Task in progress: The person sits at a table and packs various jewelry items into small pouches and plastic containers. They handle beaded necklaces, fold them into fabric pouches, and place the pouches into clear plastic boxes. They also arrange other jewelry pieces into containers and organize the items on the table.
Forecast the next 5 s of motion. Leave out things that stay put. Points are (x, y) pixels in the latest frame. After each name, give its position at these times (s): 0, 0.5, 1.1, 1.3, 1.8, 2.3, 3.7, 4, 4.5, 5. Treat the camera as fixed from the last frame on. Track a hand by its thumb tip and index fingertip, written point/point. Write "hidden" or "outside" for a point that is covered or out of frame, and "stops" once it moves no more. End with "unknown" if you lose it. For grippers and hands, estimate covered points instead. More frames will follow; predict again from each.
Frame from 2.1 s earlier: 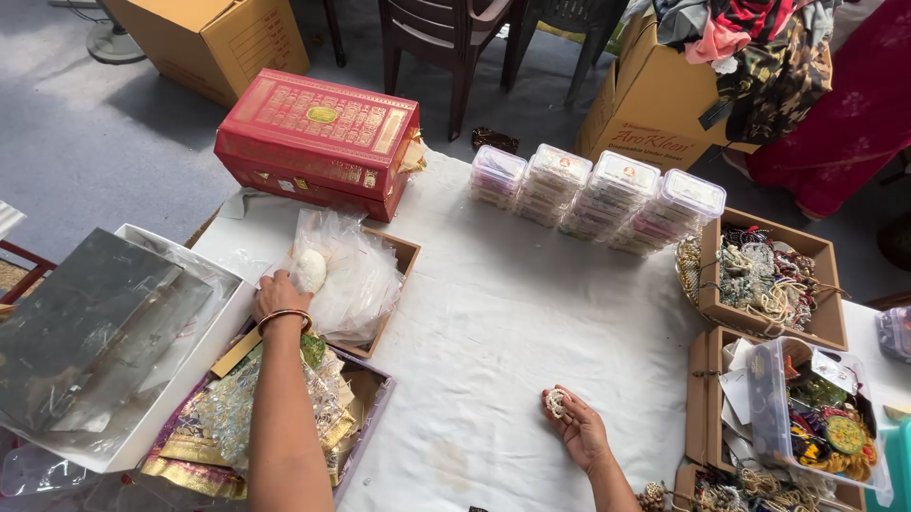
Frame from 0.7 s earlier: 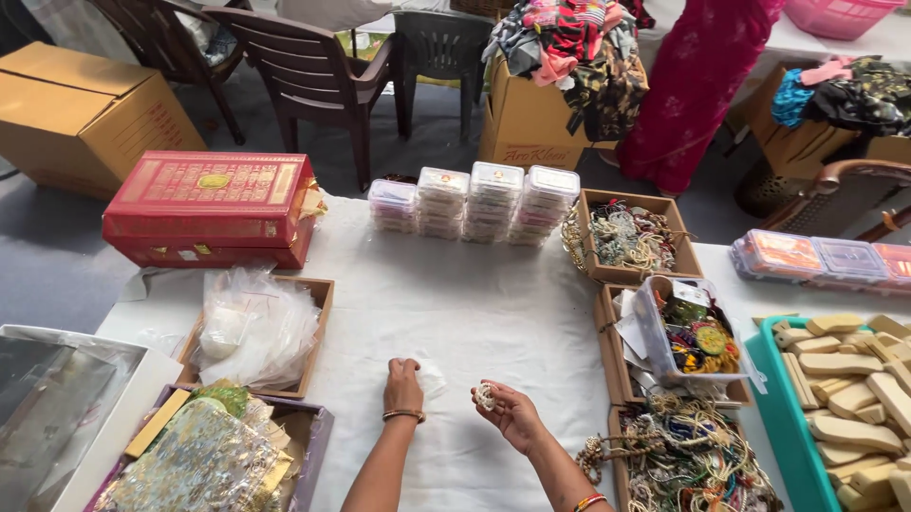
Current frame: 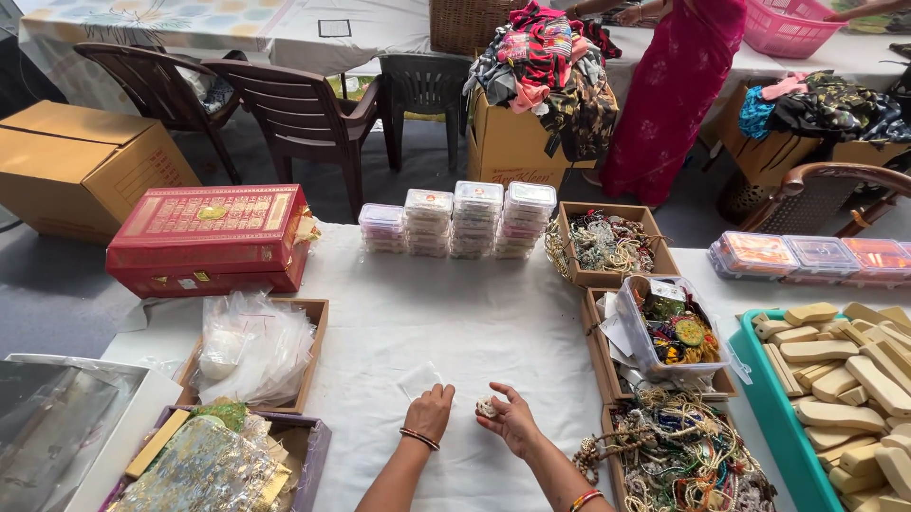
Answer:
white bead necklace: (485, 408) (476, 408) (473, 398) (480, 386) (473, 382) hidden hidden hidden (467, 372) (481, 385)
small clear plastic bag: (420, 381) (442, 378) (467, 396) (477, 386) (473, 380) (477, 377) (471, 377) (474, 373) (467, 380) (471, 390)
left hand: (443, 399)/(445, 391) (455, 388)/(455, 379) (459, 376)/(463, 374) (463, 375)/(468, 369) (468, 376)/(473, 361) (471, 377)/(476, 365) (459, 380)/(474, 367) (463, 373)/(478, 367) (452, 408)/(459, 392) (466, 388)/(463, 387)
right hand: (495, 397)/(493, 386) (478, 390)/(472, 396) (474, 384)/(467, 386) (480, 374)/(473, 375) (475, 368)/(477, 367) (475, 370)/(490, 369) (479, 382)/(479, 373) (482, 384)/(484, 374) (490, 416)/(477, 394) (478, 385)/(477, 382)

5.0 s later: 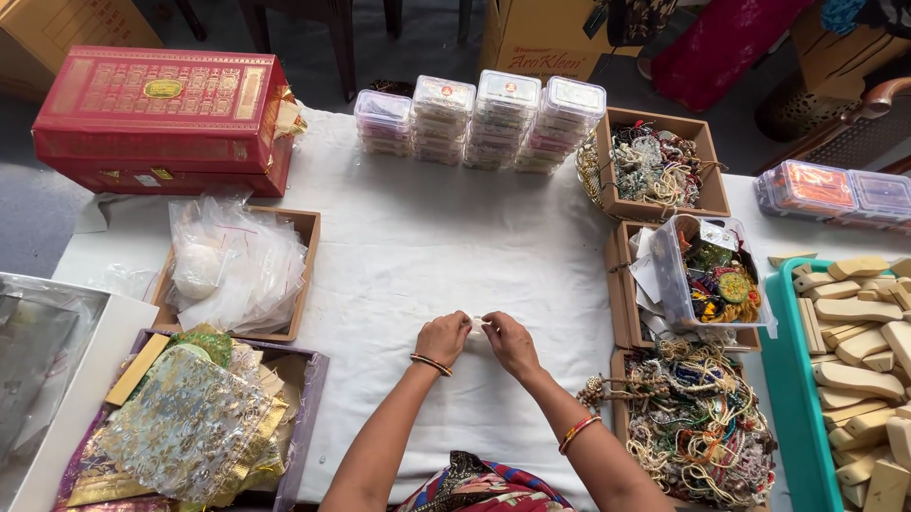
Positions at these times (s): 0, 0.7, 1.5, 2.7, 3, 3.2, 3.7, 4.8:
white bead necklace: (489, 327) (508, 345) (526, 366) (527, 369) (527, 366) (531, 367) (530, 366) (490, 350)
small clear plastic bag: (477, 330) (505, 345) (527, 363) (528, 367) (528, 363) (531, 365) (529, 365) (490, 350)
beige drawstring pouch: hidden hidden hidden hidden (396, 366) (421, 347) (436, 348) (393, 353)
beige drawstring pouch: hidden hidden hidden hidden (389, 358) (411, 343) (394, 371) (129, 392)
bunch of shiny silver and green fabric pouches: (188, 412) (188, 412) (159, 401) stops
left hand: (471, 327)/(468, 325) (467, 350)/(457, 311) (166, 423)/(161, 412) (263, 360)/(255, 360) (383, 332)/(385, 307) (402, 308)/(387, 275) (362, 374)/(368, 365) (446, 342)/(446, 336)
right hand: (485, 326)/(484, 322) (499, 354)/(504, 347) (528, 359)/(524, 354) (529, 360)/(525, 353) (529, 358)/(526, 353) (532, 360)/(528, 355) (530, 360)/(526, 355) (487, 345)/(487, 337)

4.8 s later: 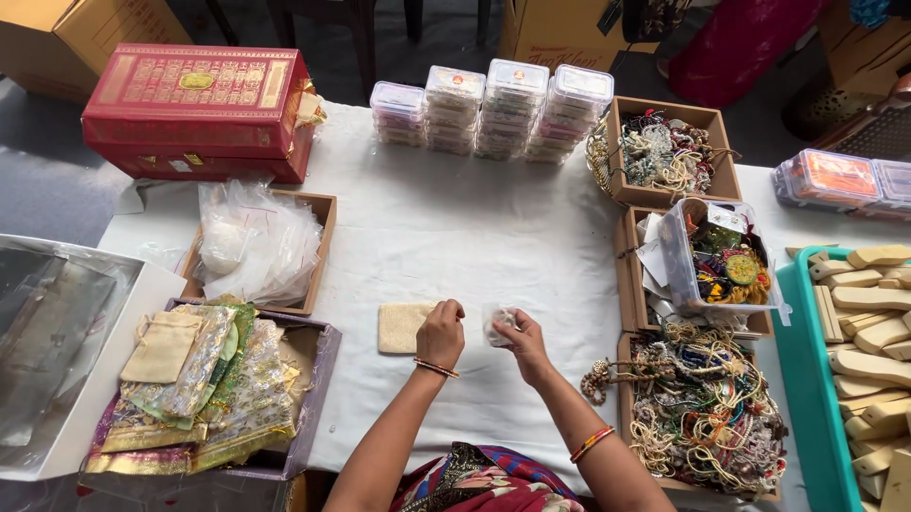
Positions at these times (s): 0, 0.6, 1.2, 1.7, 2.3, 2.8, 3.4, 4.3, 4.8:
small clear plastic bag: (500, 326) (491, 328) (485, 334) (479, 340) hidden hidden hidden hidden hidden
beige drawstring pouch: (406, 327) (435, 307) (442, 313) (447, 310) (448, 309) (456, 299) (449, 299) (445, 293) (466, 285)
left hand: (457, 317)/(457, 311) (456, 327)/(457, 321) (455, 337)/(463, 330) (450, 340)/(456, 333) (459, 347)/(474, 329) (446, 348)/(432, 337) (446, 333)/(441, 324) (438, 332)/(440, 321) (440, 304)/(435, 283)
right hand: (497, 321)/(497, 314) (484, 330)/(496, 315) (477, 370)/(469, 348) (480, 351)/(480, 338) (471, 334)/(480, 331) (472, 329)/(483, 328) (466, 331)/(478, 315) (465, 324)/(460, 304) (489, 282)/(483, 271)

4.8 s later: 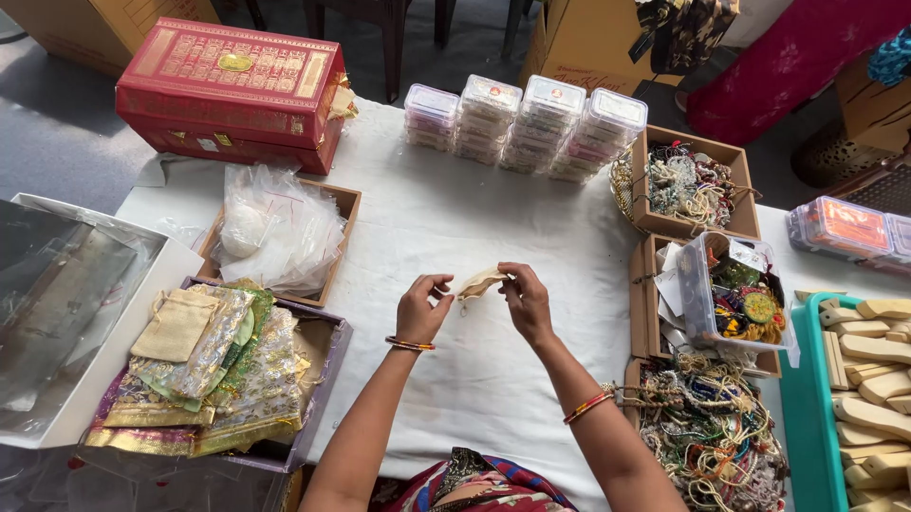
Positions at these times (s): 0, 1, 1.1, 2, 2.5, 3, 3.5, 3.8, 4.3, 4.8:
beige drawstring pouch: (481, 282) (502, 337) (503, 336) (503, 332) (501, 342) (501, 346) (501, 334) (500, 325) (498, 323) (493, 321)
left hand: (453, 298)/(450, 277) (462, 362)/(460, 356) (465, 362)/(461, 357) (482, 366)/(488, 354) (488, 368)/(494, 361) (485, 370)/(496, 360) (485, 337)/(492, 324) (478, 323)/(487, 303) (477, 327)/(487, 301) (480, 329)/(476, 324)
right hand: (505, 281)/(500, 269) (510, 363)/(510, 357) (510, 369)/(509, 359) (515, 365)/(510, 354) (505, 379)/(500, 367) (514, 377)/(509, 362) (514, 343)/(508, 338) (512, 327)/(519, 317) (513, 320)/(512, 316) (498, 326)/(506, 313)

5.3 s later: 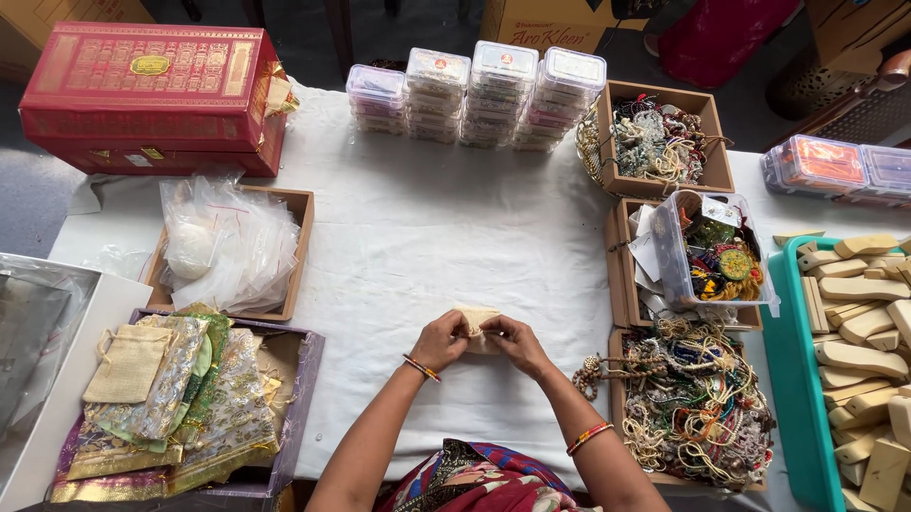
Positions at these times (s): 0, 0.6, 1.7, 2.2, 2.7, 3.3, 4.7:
beige drawstring pouch: (480, 329) (477, 328) (508, 348) (505, 346) (501, 346) (506, 323) (446, 350)
clear plastic box with red sticker: hidden hidden hidden hidden outside (454, 348) (447, 343)
left hand: (464, 338)/(464, 331) (466, 317)/(465, 301) outside unknown
right hand: (486, 336)/(480, 329) (487, 320)/(492, 307) (510, 338)/(511, 342) (510, 337)/(511, 338) (507, 336)/(508, 338) (516, 332)/(502, 324) (461, 352)/(454, 342)

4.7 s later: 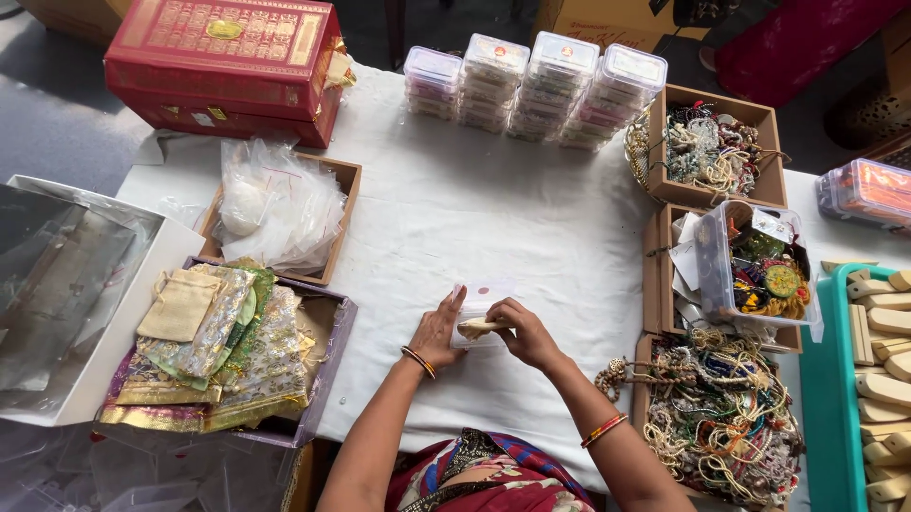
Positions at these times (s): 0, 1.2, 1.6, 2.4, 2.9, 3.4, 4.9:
clear plastic box with red sticker: (478, 321) (479, 325) (479, 325) (484, 326) (483, 334) (486, 335) (432, 146)
left hand: (466, 351)/(462, 284) (476, 355)/(468, 290) (472, 356)/(470, 290) (476, 359)/(474, 329) (476, 349)/(455, 301) (465, 362)/(475, 333) unknown
right hand: (492, 330)/(487, 320) (486, 343)/(497, 331) (496, 349)/(498, 334) (496, 359)/(498, 351) (501, 360)/(503, 353) (499, 373)/(501, 344) (431, 183)/(440, 146)

